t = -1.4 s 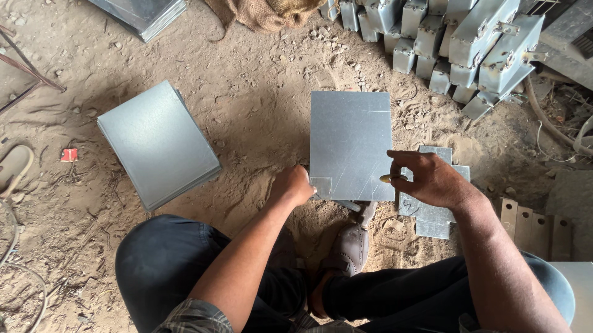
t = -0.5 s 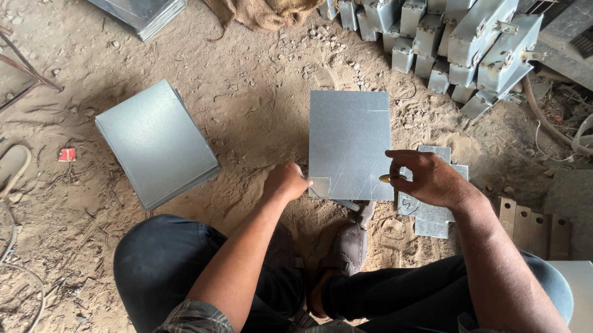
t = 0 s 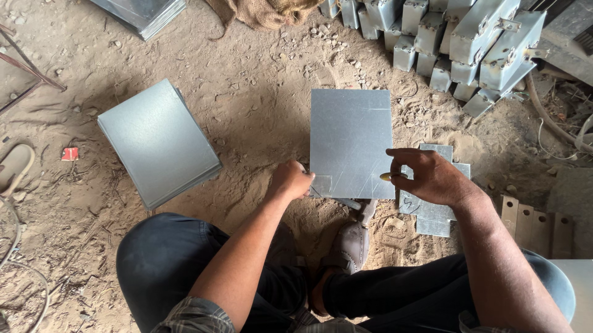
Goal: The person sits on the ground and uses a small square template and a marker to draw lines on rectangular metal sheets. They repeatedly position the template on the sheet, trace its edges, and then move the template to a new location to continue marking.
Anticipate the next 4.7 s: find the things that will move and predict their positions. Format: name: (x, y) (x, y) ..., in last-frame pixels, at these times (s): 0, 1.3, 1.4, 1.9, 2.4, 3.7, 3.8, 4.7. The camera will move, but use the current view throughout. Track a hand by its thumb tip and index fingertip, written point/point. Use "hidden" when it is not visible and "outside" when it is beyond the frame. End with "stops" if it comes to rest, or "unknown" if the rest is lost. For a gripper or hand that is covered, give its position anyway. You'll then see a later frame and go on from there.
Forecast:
small yellow marking disc: (387, 177) (387, 177) (388, 177) (388, 179) (376, 188) (337, 175) stops
left hand: (311, 174)/(306, 184) (312, 182)/(307, 183) (312, 182)/(306, 183) (321, 187)/(299, 182) (325, 186)/(324, 186) stops
right hand: (390, 179)/(395, 175) (391, 180)/(394, 175) (390, 179)/(394, 176) (392, 182)/(393, 177) (379, 188)/(381, 188) (337, 179)/(339, 165) stops

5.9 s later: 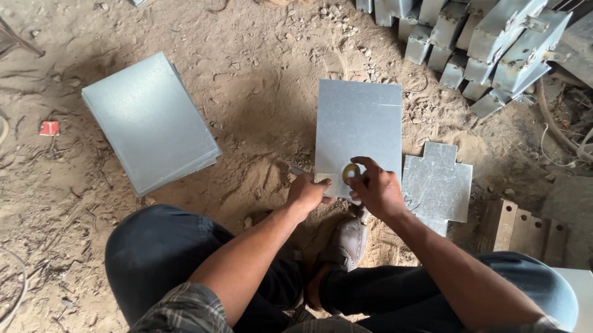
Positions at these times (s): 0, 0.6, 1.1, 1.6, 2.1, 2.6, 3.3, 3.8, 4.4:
small yellow marking disc: (351, 173) (350, 187) (340, 205) (344, 193) (346, 185) (345, 163) (335, 164) (322, 163) (317, 160)
right hand: (353, 176)/(355, 160) (351, 187)/(347, 175) (343, 200)/(341, 188) (344, 195)/(341, 183) (344, 190)/(343, 180) (349, 162)/(345, 147) (330, 163)/(322, 158) (323, 161)/(315, 156) (318, 162)/(309, 156)

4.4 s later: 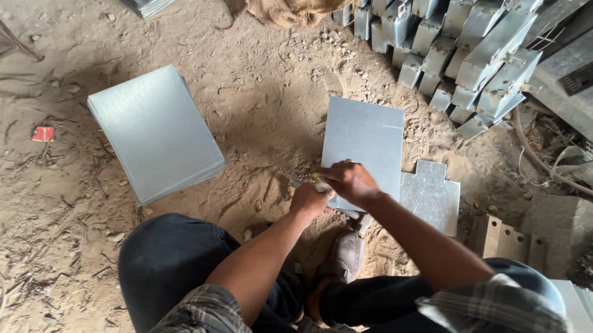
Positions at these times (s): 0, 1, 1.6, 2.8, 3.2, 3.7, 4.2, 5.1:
rectangular metal sheet with scribed lines: (363, 154) (363, 155) (353, 157) (360, 158) (363, 157) (349, 159) (350, 160) (360, 156)
small square metal template: (327, 192) (327, 193) (319, 194) (321, 193) (321, 193) (337, 238) (302, 163) (310, 181)
small yellow marking disc: (318, 177) (395, 166) (409, 163) stops
left hand: (333, 192)/(327, 198) (331, 186)/(318, 184) (330, 185)/(301, 158) (329, 192)/(303, 169) (330, 191)/(314, 183) (348, 231)/(343, 219) (310, 152)/(293, 156) (314, 165)/(300, 168)
right hand: (321, 179)/(312, 173) (392, 172)/(391, 152) (457, 153)/(480, 123) (353, 249)/(341, 224) (358, 241)/(350, 216) (374, 216)/(378, 206) (369, 220)/(377, 221) (386, 200)/(391, 197)

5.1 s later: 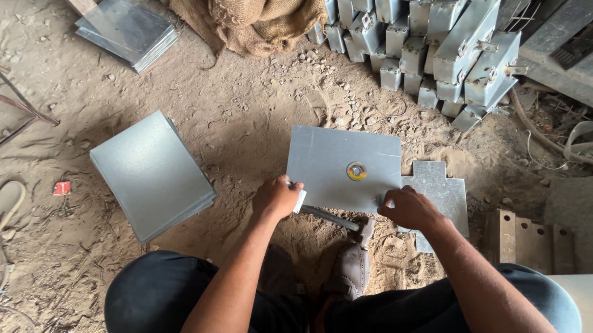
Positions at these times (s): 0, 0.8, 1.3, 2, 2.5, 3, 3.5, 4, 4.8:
rectangular metal sheet with scribed lines: (345, 169) (356, 182) stops
small square metal template: (298, 200) (321, 219) (321, 218) (322, 215) (321, 218) (324, 218) (323, 215) (318, 209) (321, 206)
left hand: (299, 184)/(288, 188) (328, 209)/(311, 206) (327, 215)/(319, 206) (327, 221)/(322, 205) (328, 221)/(323, 208) (329, 222)/(325, 208) (326, 218)/(321, 203) (322, 212)/(317, 199) (324, 209)/(318, 198)
right hand: (379, 210)/(386, 205) (364, 218)/(360, 183) (384, 200)/(369, 163) (357, 224)/(349, 205) (365, 193)/(361, 186) (378, 208)/(356, 196) (378, 208)/(356, 202) (369, 210)/(350, 201) (439, 215)/(354, 200)

